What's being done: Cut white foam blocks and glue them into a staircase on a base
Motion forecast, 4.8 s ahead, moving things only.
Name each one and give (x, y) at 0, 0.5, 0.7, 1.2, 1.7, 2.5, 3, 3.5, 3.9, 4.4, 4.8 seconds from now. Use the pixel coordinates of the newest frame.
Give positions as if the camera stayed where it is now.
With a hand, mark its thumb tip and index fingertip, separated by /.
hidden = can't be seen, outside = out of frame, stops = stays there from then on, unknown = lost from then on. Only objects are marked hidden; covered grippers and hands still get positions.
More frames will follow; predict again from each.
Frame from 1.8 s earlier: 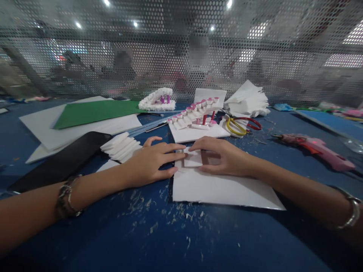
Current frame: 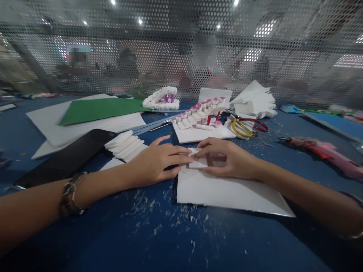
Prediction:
left hand: (180, 167)/(192, 163) (181, 168)/(189, 154) (181, 168)/(190, 155) (180, 168)/(191, 164) (181, 168)/(192, 163) (179, 168)/(191, 164) (178, 166)/(190, 164) (178, 167)/(190, 163) (179, 168)/(191, 157) (179, 169)/(190, 154) (188, 174)/(190, 141)

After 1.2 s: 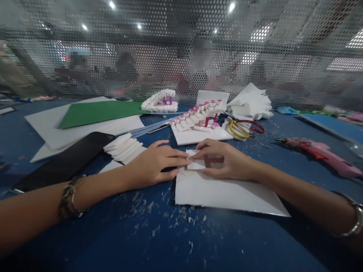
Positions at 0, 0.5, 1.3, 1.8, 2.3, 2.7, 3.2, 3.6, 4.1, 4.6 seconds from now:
left hand: (178, 170)/(189, 166) (179, 170)/(190, 165) (177, 170)/(189, 165) (176, 168)/(188, 166) (176, 169)/(188, 165) (177, 170)/(189, 158) (177, 171)/(188, 156) (186, 175)/(188, 142) (187, 176)/(190, 145) (187, 177)/(189, 145)

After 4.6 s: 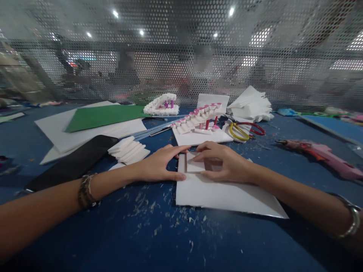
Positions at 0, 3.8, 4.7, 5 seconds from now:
left hand: (188, 178)/(190, 147) (212, 259)/(217, 246) (178, 183)/(188, 163) (176, 178)/(187, 160)
right hand: (203, 174)/(192, 164) (201, 174)/(193, 165) (202, 172)/(192, 163) (201, 174)/(190, 153)

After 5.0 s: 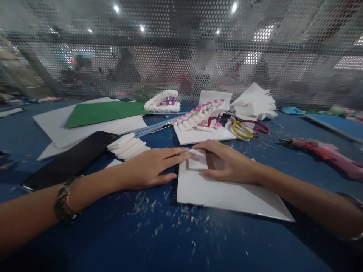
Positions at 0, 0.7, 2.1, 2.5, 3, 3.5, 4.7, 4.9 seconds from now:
small white foam block: (197, 159) (199, 154) (194, 161) (194, 162) (192, 164) (193, 164) (188, 162) (188, 162)
small white foam block: hidden hidden hidden hidden (122, 141) (120, 144) (163, 174) (161, 167)
left hand: (177, 176)/(189, 158) (172, 173)/(188, 150) (172, 172)/(183, 160) (175, 171)/(185, 157) (117, 146)/(134, 135) (111, 152)/(133, 134) (164, 194)/(176, 150) (165, 187)/(174, 149)
right hand: (203, 172)/(192, 151) (206, 167)/(195, 152) (197, 179)/(191, 154) (197, 177)/(192, 161) (197, 181)/(192, 163) (197, 181)/(191, 163) (191, 198)/(167, 169) (192, 199)/(170, 170)

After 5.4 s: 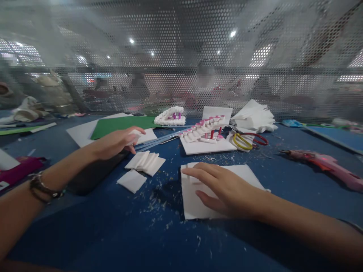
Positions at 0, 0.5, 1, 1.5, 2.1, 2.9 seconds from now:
small white foam block: (135, 134) (144, 143) (146, 148) (152, 160) (146, 164) (175, 202)
pink hot glue gun: (322, 162) (322, 162) (322, 162) (322, 162) (322, 162) (334, 167)
left hand: (141, 133)/(145, 136) (149, 143)/(153, 144) (150, 148)/(160, 145) (157, 159)/(166, 162) (153, 162)/(161, 167) (181, 217)/(196, 191)
right hand: (199, 193)/(182, 175) (198, 192)/(182, 178) (199, 193)/(184, 181) (198, 193)/(183, 181) (199, 191)/(185, 178) (298, 155)/(335, 163)

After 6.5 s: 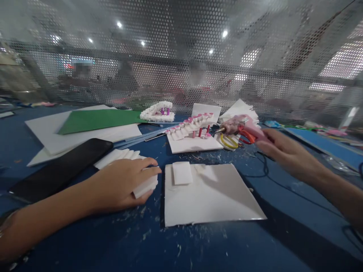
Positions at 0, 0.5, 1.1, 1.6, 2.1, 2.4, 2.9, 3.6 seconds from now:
pink hot glue gun: (245, 128) (225, 151) (222, 152) (222, 154) (222, 153) (222, 151) (222, 149) (220, 147)
left hand: (148, 188)/(158, 175) (153, 184)/(153, 172) (152, 191)/(155, 173) (155, 194)/(156, 173) (156, 193)/(155, 174) (157, 192)/(156, 173) (153, 197)/(157, 173) (157, 194)/(157, 172)
right hand: (254, 143)/(255, 146) (230, 165)/(235, 153) (229, 166)/(230, 152) (229, 167)/(227, 155) (229, 164)/(228, 153) (230, 164)/(227, 152) (230, 161)/(228, 150) (228, 158)/(226, 147)

